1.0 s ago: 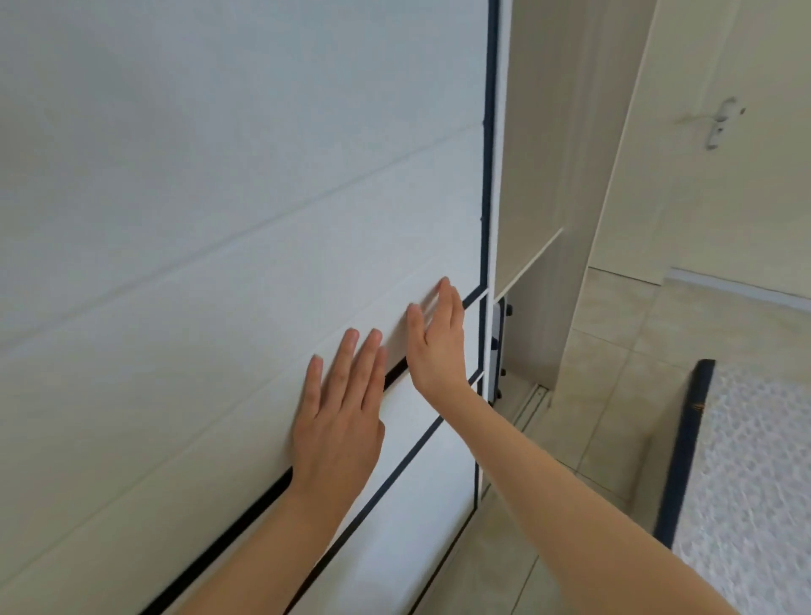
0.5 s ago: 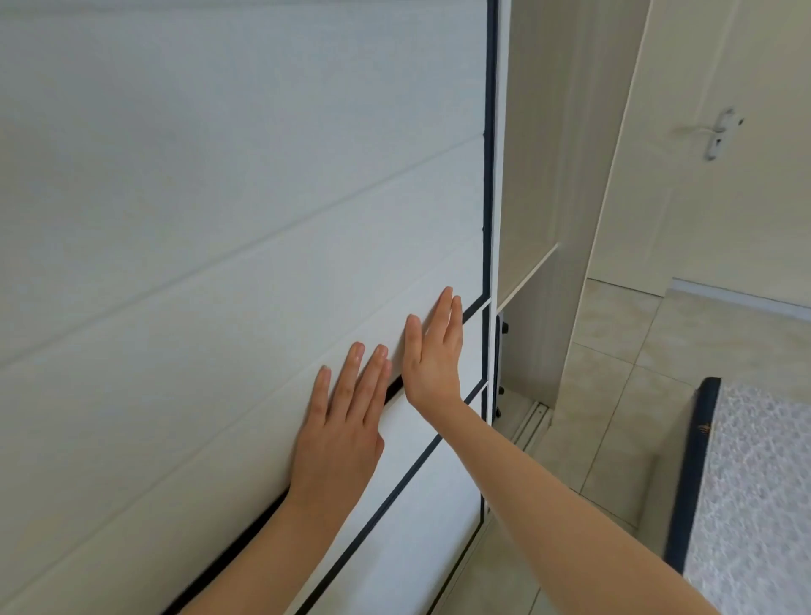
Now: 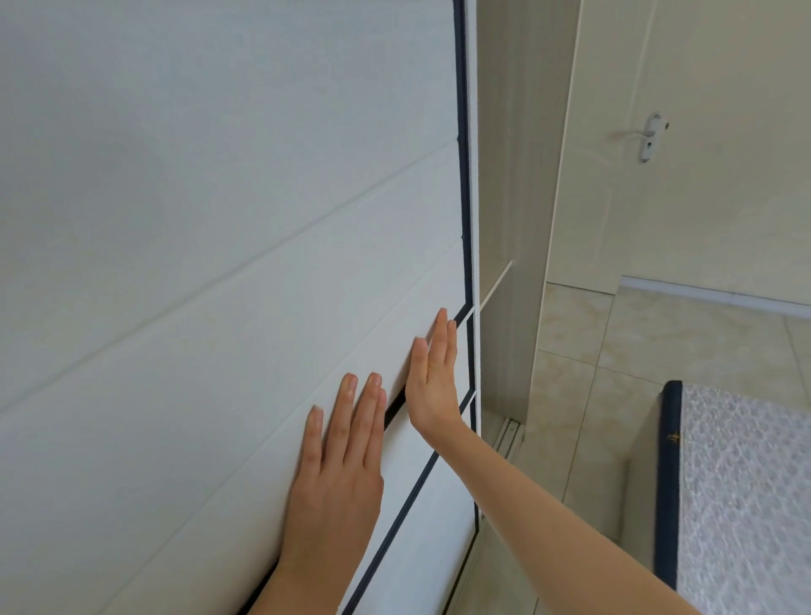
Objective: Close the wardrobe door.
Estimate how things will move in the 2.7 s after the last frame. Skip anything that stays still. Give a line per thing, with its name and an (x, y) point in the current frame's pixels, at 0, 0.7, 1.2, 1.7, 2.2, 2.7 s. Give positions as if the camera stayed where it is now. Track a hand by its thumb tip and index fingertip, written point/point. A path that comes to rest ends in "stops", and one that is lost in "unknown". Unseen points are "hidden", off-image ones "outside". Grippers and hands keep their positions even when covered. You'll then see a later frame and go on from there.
white sliding wardrobe door with black trim: (260, 311) (367, 242) (413, 203) (435, 185) (441, 180) (430, 196)
left hand: (358, 449)/(366, 383) (449, 329)/(451, 278) (489, 276)/(491, 233) (508, 249)/(509, 211) (514, 237)/(515, 202) (518, 245)/(515, 215)
right hand: (421, 337)/(443, 309) (481, 258)/(495, 243) (512, 219)/(522, 209) (529, 197)/(536, 191) (535, 191)/(542, 183) (541, 200)/(544, 196)

